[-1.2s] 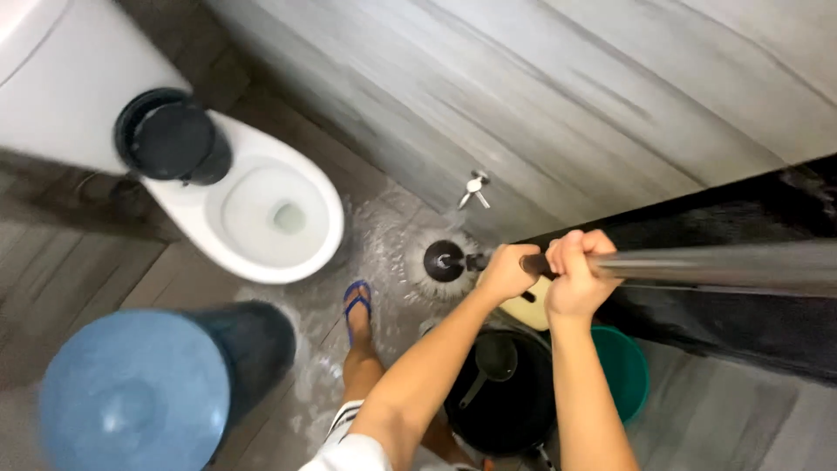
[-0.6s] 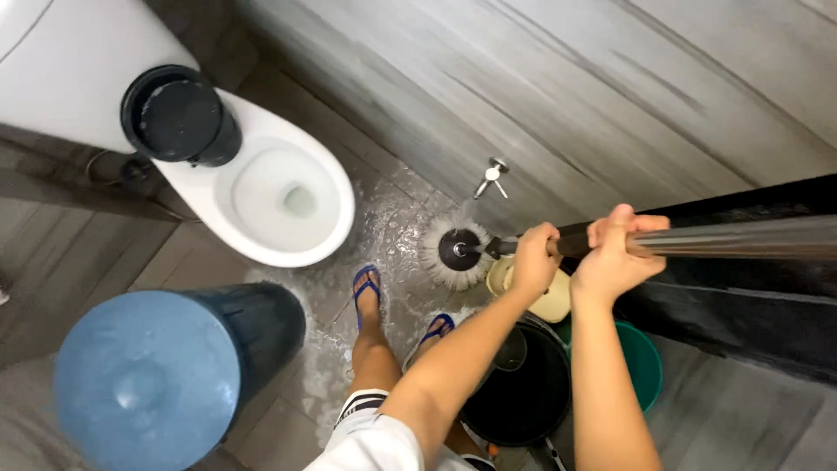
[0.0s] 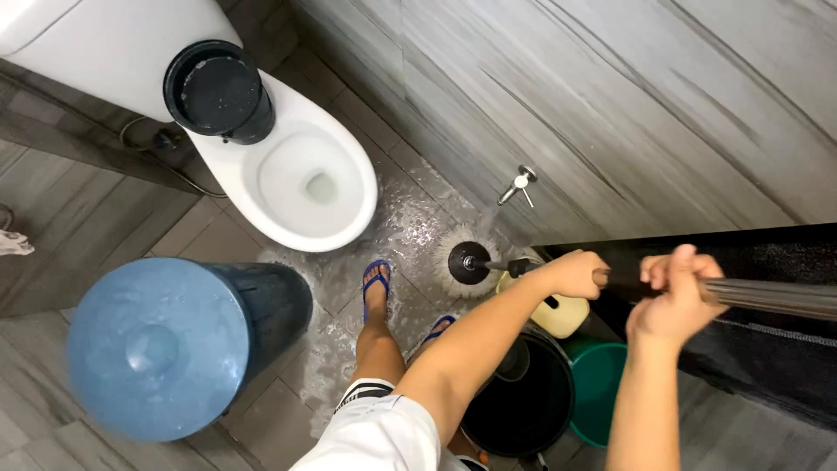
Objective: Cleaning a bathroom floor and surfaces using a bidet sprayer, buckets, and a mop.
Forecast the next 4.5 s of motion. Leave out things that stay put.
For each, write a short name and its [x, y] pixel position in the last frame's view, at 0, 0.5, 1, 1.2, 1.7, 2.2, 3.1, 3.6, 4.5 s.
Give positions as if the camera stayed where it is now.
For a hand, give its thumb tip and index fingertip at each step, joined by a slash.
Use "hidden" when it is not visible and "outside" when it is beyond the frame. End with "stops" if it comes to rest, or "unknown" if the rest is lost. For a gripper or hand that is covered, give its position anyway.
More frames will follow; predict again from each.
spin mop with steel handle: [604, 279] [603, 272] [606, 212] [605, 216] [580, 255] [574, 250] [569, 263] [563, 253] [589, 247]
left hand: [596, 293]/[595, 287] [586, 269]/[592, 265] [601, 241]/[587, 232] [584, 236]/[589, 222] [582, 256]/[573, 253] [571, 253]/[561, 247] [581, 269]/[573, 265] [572, 257]/[565, 237] [594, 264]/[587, 256]
right hand: [686, 246]/[673, 282] [666, 237]/[661, 251] [655, 157]/[654, 182] [608, 184]/[610, 200] [582, 230]/[592, 244] [572, 228]/[581, 237] [605, 229]/[602, 252] [573, 235]/[577, 247] [636, 215]/[626, 234]

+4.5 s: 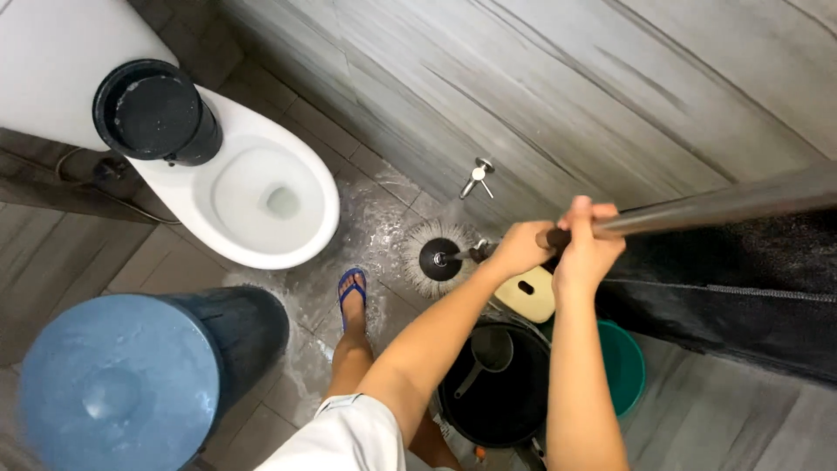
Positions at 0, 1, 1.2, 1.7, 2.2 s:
spin mop with steel handle: [552, 239] [525, 227] [516, 184] [471, 181] [481, 197]
left hand: [560, 255]/[553, 247] [519, 257]/[522, 248] [512, 215]/[514, 197] [481, 204]/[468, 186] [478, 229]/[475, 191]
right hand: [591, 204]/[584, 224] [553, 180]/[552, 197] [505, 170]/[525, 164] [479, 206]/[490, 196] [471, 251]/[480, 231]

